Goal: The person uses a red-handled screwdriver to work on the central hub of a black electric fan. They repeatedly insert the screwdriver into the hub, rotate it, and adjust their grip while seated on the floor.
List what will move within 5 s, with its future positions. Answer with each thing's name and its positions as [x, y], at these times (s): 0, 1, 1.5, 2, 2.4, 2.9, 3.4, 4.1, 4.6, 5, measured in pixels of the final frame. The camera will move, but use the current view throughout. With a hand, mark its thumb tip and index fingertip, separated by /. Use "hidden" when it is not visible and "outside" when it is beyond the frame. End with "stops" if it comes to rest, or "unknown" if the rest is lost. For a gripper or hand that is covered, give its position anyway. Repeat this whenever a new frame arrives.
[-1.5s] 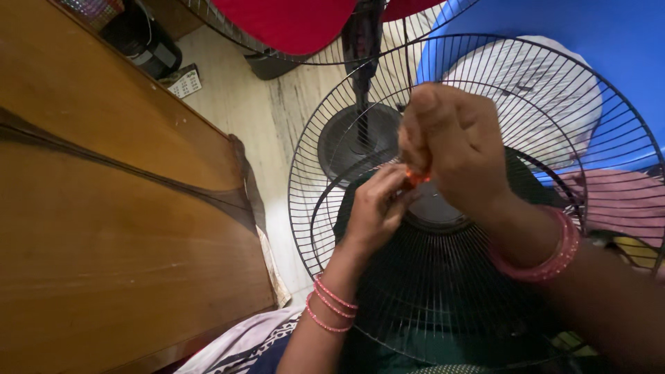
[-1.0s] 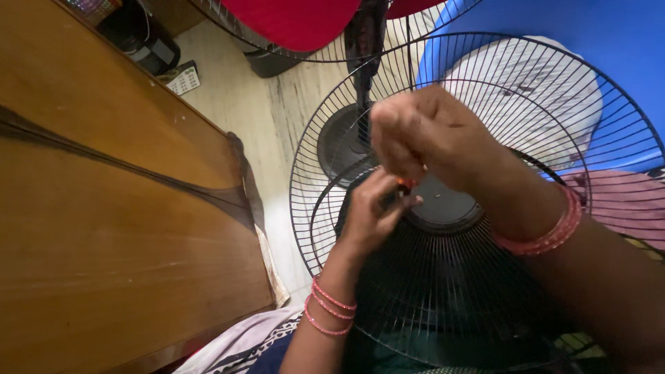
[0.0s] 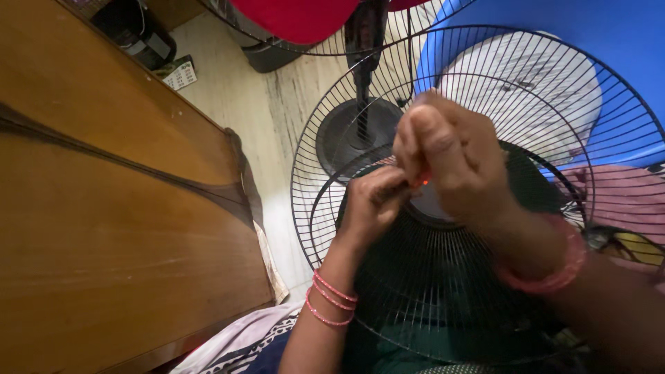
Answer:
red-handled screwdriver: [421, 179] [435, 151] [418, 190] [426, 158] [406, 183] [427, 159] [418, 162] [408, 144] [427, 167] [421, 156]
left hand: [411, 193]/[415, 183] [417, 197]/[414, 181] [397, 197]/[411, 184] [405, 199]/[408, 185] [402, 200]/[405, 180] [397, 199]/[416, 189] [410, 192]/[411, 171] [406, 190]/[413, 171] [421, 194]/[419, 160] [406, 202]/[409, 192]
right hand: [432, 119]/[420, 159] [402, 135]/[444, 121] [418, 192]/[377, 191] [380, 156]/[408, 136] [411, 196]/[367, 193] [382, 193]/[420, 156] [366, 149]/[393, 148] [369, 147]/[386, 170] [415, 207]/[398, 217] [362, 135]/[375, 171]

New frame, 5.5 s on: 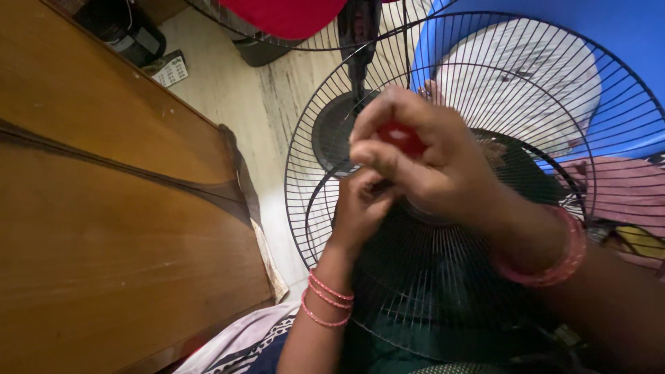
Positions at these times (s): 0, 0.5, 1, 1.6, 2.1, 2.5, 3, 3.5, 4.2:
red-handled screwdriver: [401, 140] [453, 104] [446, 122] [421, 138] [417, 143] [417, 147] [412, 145] [411, 148] [393, 148]
left hand: [401, 189]/[403, 172] [392, 185]/[397, 169] [392, 193]/[393, 182] [395, 191]/[393, 180] [394, 189]/[391, 177] [394, 187]/[390, 179] [394, 188]/[389, 179] [392, 192]/[390, 181] [373, 168]/[376, 153]
right hand: [367, 150]/[370, 143] [421, 148]/[428, 108] [409, 159]/[423, 118] [393, 176]/[402, 131] [387, 178]/[397, 135] [388, 181]/[396, 137] [386, 183]/[392, 139] [392, 181]/[391, 148] [386, 184]/[386, 143]

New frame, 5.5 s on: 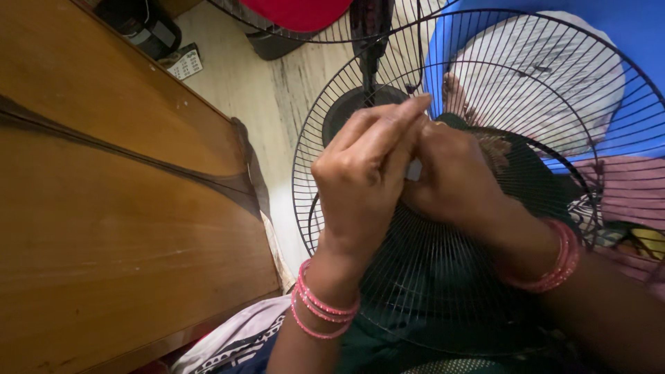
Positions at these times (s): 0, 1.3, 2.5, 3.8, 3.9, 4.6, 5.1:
red-handled screwdriver: hidden [393, 154] [392, 159] [393, 159] [407, 153] [410, 174] [420, 176]
left hand: [415, 126]/[422, 98] [438, 156]/[388, 134] [436, 161]/[393, 138] [435, 158]/[387, 130] [419, 165]/[417, 119] [408, 146]/[399, 141] [422, 183]/[449, 149]
right hand: [392, 167]/[401, 147] [394, 177]/[400, 152] [390, 185]/[400, 159] [397, 184]/[401, 163] [393, 188]/[397, 172] [389, 185]/[393, 162] [416, 194]/[414, 181]

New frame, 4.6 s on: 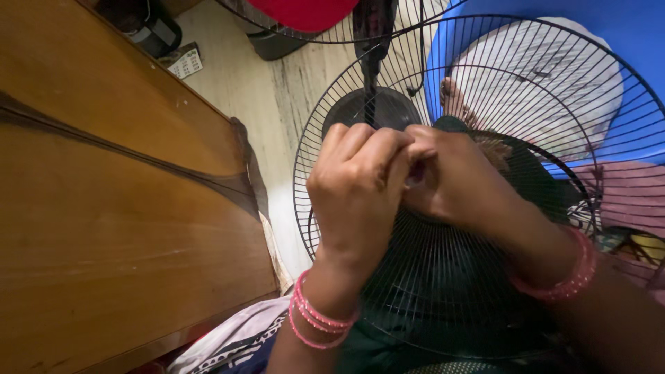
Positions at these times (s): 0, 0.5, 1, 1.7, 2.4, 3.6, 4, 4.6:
red-handled screwdriver: [415, 175] [425, 177] [391, 150] [408, 152] hidden [387, 156] [399, 159] [416, 162]
left hand: [414, 146]/[405, 141] [428, 184]/[456, 150] [435, 148]/[391, 130] [432, 167]/[423, 128] [403, 179]/[445, 142] [435, 147]/[389, 136] [438, 177]/[461, 132] [437, 182]/[417, 142]
right hand: [392, 185]/[397, 161] [420, 194]/[418, 181] [401, 180]/[398, 156] [399, 184]/[403, 170] [400, 187]/[406, 179] [400, 192]/[394, 151] [408, 191]/[401, 174] [403, 195]/[402, 165]

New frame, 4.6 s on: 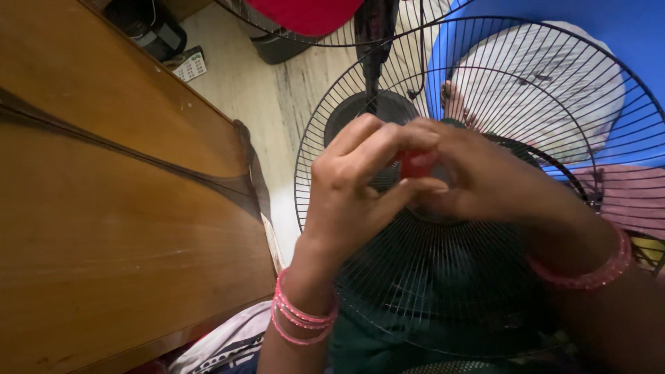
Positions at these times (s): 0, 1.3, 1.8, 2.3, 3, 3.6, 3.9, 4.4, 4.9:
red-handled screwdriver: [417, 164] [404, 162] [403, 170] [402, 179] [393, 172] [409, 161] [407, 162] [419, 165] [432, 168]
left hand: [437, 184]/[417, 145] [447, 166]/[405, 144] [405, 185]/[440, 159] [449, 176]/[413, 144] [441, 170]/[388, 155] [437, 173]/[413, 141] [446, 163]/[393, 144] [413, 167]/[431, 135] [454, 179]/[451, 141]
right hand: [403, 197]/[403, 167] [398, 184]/[398, 155] [408, 205]/[407, 194] [404, 193]/[401, 175] [407, 193]/[394, 172] [395, 193]/[399, 175] [402, 176]/[405, 155] [417, 185]/[405, 161] [411, 197]/[404, 187]

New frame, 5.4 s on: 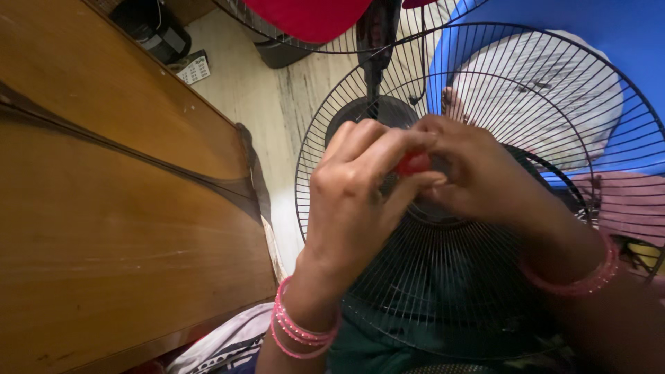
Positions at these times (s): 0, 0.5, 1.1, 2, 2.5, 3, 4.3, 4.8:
left hand: [436, 175]/[422, 138] [406, 190]/[461, 160] [457, 177]/[432, 139] [445, 173]/[440, 135] [419, 182]/[477, 171] [456, 165]/[415, 147] [422, 181]/[469, 152] [459, 175]/[413, 130]
right hand: [404, 186]/[401, 162] [408, 198]/[416, 192] [415, 196]/[420, 177] [410, 189]/[414, 174] [420, 197]/[415, 182] [401, 194]/[408, 162] [418, 188]/[423, 184] [406, 186]/[407, 172]

